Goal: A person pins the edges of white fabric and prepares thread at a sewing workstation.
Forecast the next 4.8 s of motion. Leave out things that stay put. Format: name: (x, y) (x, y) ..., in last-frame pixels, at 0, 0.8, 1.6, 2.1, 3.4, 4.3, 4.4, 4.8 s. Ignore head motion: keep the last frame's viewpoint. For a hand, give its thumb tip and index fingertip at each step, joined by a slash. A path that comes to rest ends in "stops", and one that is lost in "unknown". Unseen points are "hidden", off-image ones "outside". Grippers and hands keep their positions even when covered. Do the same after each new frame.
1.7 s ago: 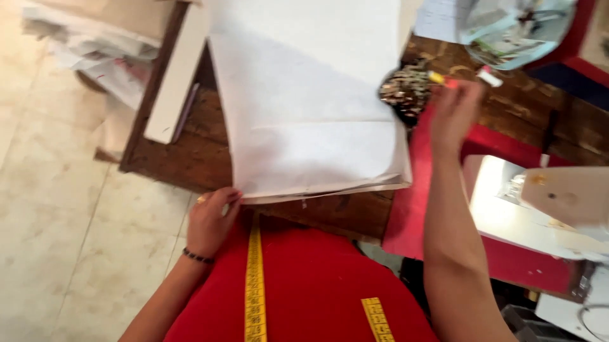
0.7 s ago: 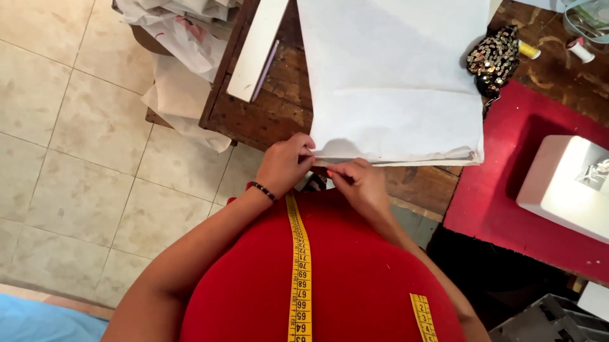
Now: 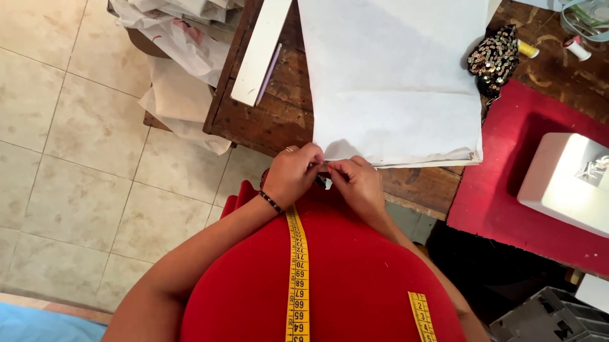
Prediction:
white fabric: (395, 76) (391, 77) (389, 78) (384, 80) (379, 16) (372, 8) stops
left hand: (319, 168)/(318, 162) (319, 162)/(319, 163) (315, 164)/(322, 165) (312, 166)/(316, 165) (312, 111)/(314, 102) (295, 101)/(294, 92) (294, 102)/(293, 93) (294, 106)/(293, 96)
right hand: (330, 172)/(328, 167) (334, 167)/(333, 166) (329, 167)/(332, 164) (369, 168)/(373, 155) (427, 145)/(424, 125) (473, 129)/(472, 124) (476, 128)/(473, 122) (479, 127)/(474, 122)

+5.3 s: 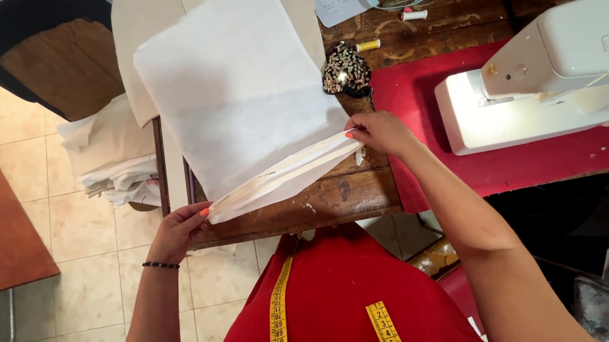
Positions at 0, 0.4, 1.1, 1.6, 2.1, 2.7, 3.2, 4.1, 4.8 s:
white fabric: (243, 103) (242, 105) (242, 105) (250, 119) (243, 113) stops
yellow thread spool: (368, 45) (368, 45) (368, 45) (368, 45) (368, 45) (368, 45) (368, 45) (379, 43) (380, 170)
black sequined pincushion: (346, 71) (346, 71) (346, 71) (346, 71) (346, 71) (344, 59) (353, 56) (347, 67) (347, 67)
left hand: (206, 212)/(207, 204) (209, 216)/(210, 207) (210, 220)/(211, 210) (223, 239)/(223, 230) (226, 234)/(231, 219) (356, 85)/(344, 58) (361, 75)/(363, 55) (315, 182)/(313, 170) (379, 184)/(385, 158)
right hand: (353, 135)/(350, 132) (353, 138)/(350, 133) (354, 141)/(351, 136) (364, 164)/(360, 160) (377, 145)/(379, 134) (355, 68)/(353, 65) (393, 61)/(389, 65) (391, 52)/(396, 45) (394, 183)/(402, 165)

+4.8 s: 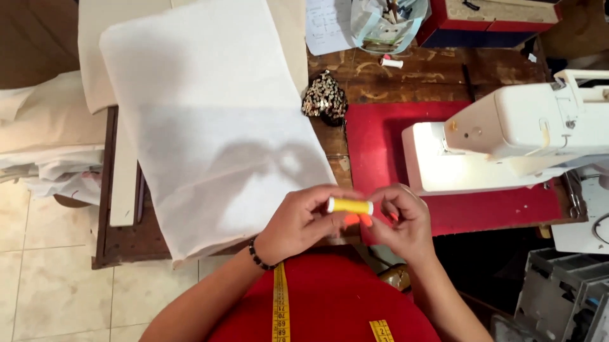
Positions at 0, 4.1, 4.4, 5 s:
yellow thread spool: (350, 206) (470, 245) (397, 132) (400, 100)
black sequined pincushion: (324, 98) (324, 98) (343, 76) (342, 67)
left hand: (349, 221)/(356, 196) (373, 29)/(379, 35) (364, 65)/(365, 66) (367, 70)/(372, 66)
right hand: (360, 220)/(369, 203) (491, 234)/(479, 222) (405, 112)/(391, 119) (387, 83)/(397, 71)

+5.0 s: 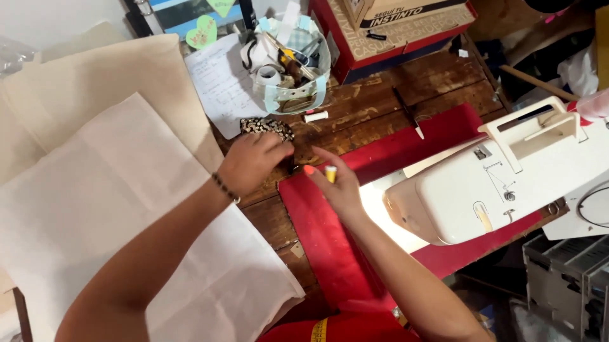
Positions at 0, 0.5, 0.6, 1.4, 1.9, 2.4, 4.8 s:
yellow thread spool: (330, 174) (299, 217) (291, 230) (325, 226) stops
metal scissors: (554, 206) (554, 206) (554, 206) (555, 200) (557, 197) hidden (297, 183)
sewing needle: hidden hidden hidden hidden (258, 166) (242, 178) hidden
strand of yellow thread: hidden hidden (290, 196) (284, 217) (279, 233) (270, 242) outside
left hand: (284, 152)/(289, 146) (287, 139)/(289, 131) (295, 130)/(289, 121) (251, 157)/(264, 159) (260, 178)/(272, 181) (242, 192)/(255, 185) outside
right hand: (307, 170)/(315, 150) (300, 215)/(296, 210) (293, 229)/(296, 224) (557, 207)/(555, 192) (553, 212)/(568, 190) (393, 315)/(402, 295) (379, 293)/(365, 286)

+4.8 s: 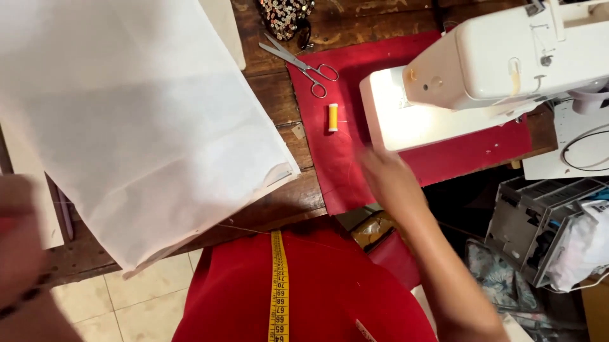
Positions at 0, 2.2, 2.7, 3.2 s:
yellow thread spool: (333, 118) (333, 118) (333, 118) (312, 118)
right hand: (375, 176)/(362, 169) (371, 260)/(366, 248) (328, 221)/(332, 210) (316, 130)/(327, 125)

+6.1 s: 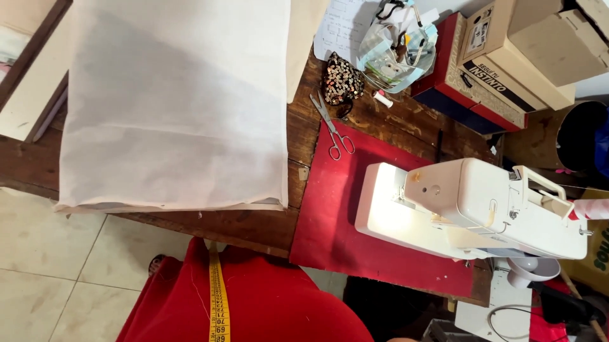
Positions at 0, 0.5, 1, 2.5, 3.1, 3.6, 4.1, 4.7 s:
sewing needle: hidden hidden (149, 258) (84, 336) (79, 329) (73, 321) (77, 307) (80, 305)
strand of yellow thread: hidden (211, 334) outside outside outside outside outside outside
right hand: (392, 289)/(412, 300) (319, 165)/(331, 161) (164, 262)/(160, 246) outside/(91, 334) (75, 340)/(86, 324) (69, 333)/(80, 318) (75, 318)/(84, 305) (79, 314)/(86, 303)

